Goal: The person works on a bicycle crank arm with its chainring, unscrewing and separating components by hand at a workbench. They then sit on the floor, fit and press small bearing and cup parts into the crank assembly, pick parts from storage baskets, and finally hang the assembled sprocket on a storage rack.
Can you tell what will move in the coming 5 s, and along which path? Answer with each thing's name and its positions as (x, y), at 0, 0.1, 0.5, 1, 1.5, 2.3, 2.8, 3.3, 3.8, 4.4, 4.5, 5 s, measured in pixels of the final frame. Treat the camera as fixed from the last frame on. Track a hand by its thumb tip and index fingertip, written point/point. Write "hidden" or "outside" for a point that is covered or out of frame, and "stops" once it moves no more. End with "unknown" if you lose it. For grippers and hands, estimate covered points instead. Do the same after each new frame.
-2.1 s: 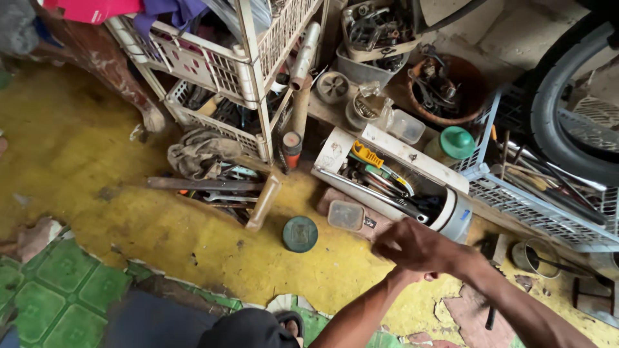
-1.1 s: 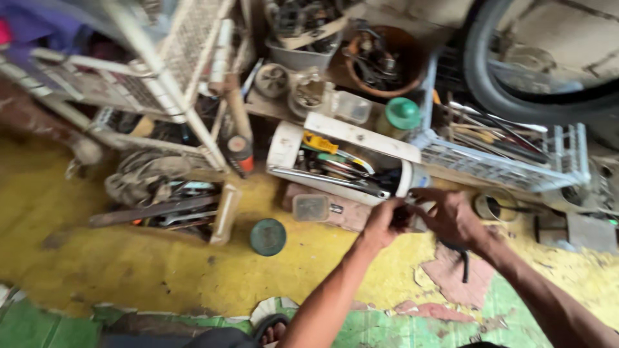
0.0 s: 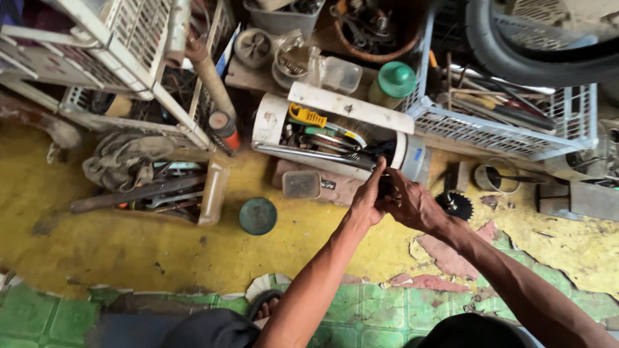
small dark bearing and cup parts: (386, 189) (384, 190) (389, 208) (400, 228) (422, 234) (519, 209) (502, 208) (532, 185) (537, 183) (523, 181) (519, 182) (512, 181)
left hand: (383, 152)/(391, 175) (382, 156)/(390, 179) (389, 174)/(396, 198) (390, 191)/(405, 217) (402, 203)/(425, 224) (410, 216)/(411, 232) (408, 220)/(411, 237) (407, 221)/(410, 237) (410, 226)/(411, 238) (412, 225)/(412, 236) (412, 225)/(412, 236) (410, 229)/(408, 239)
right hand: (383, 203)/(384, 170) (382, 205)/(382, 174) (384, 224)/(386, 193) (395, 242)/(392, 215) (417, 244)/(417, 218) (522, 208)/(507, 198) (507, 210)/(495, 198) (531, 181)/(524, 171) (523, 177)/(526, 169) (511, 177)/(516, 167) (510, 176)/(516, 167) (534, 181)/(535, 175)

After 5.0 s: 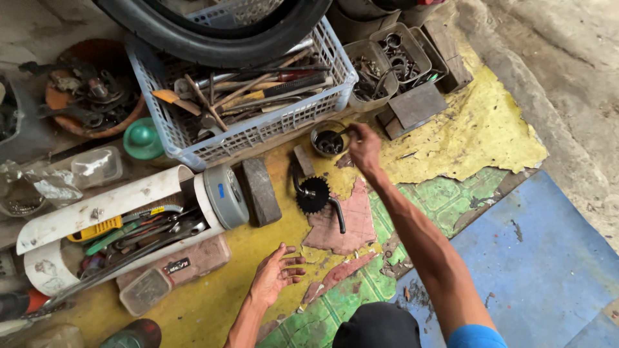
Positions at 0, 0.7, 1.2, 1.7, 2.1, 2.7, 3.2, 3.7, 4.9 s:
black bicycle crank with chainring: (312, 194) (313, 195) (316, 212) (323, 225) (318, 226) (321, 228) (303, 233) (279, 203) hidden
left hand: (282, 245)/(293, 251) (279, 248)/(290, 252) (287, 239)/(296, 242) (292, 226)/(293, 230) (282, 225)/(283, 234) (278, 228)/(281, 229) (280, 232)/(287, 231) (259, 194)/(278, 192) unknown
right hand: (349, 129)/(349, 121) (325, 204)/(333, 196) (341, 210)/(337, 208) (336, 226)/(334, 226) (321, 240)/(315, 218) (324, 246)/(317, 199) (303, 277)/(291, 200) (306, 186)/(321, 188) unknown

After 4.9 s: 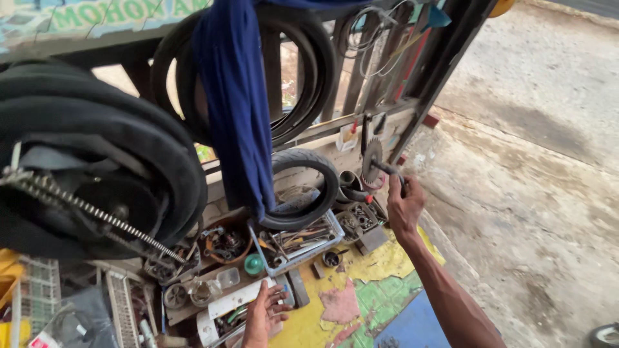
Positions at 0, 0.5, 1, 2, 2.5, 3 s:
black bicycle crank with chainring: (372, 162) (394, 82) (380, 55) (402, 118) (383, 119) (385, 87)
left hand: (263, 283)/(281, 288) (296, 220)/(311, 228) (296, 199)/(309, 207) (384, 141)/(379, 149) (380, 135)/(377, 143) (389, 127)/(377, 127)
right hand: (394, 176)/(393, 183) (409, 92)/(411, 99) (395, 66)/(394, 72) (418, 94)/(414, 90) (410, 76)/(402, 86) (388, 56)/(382, 64)

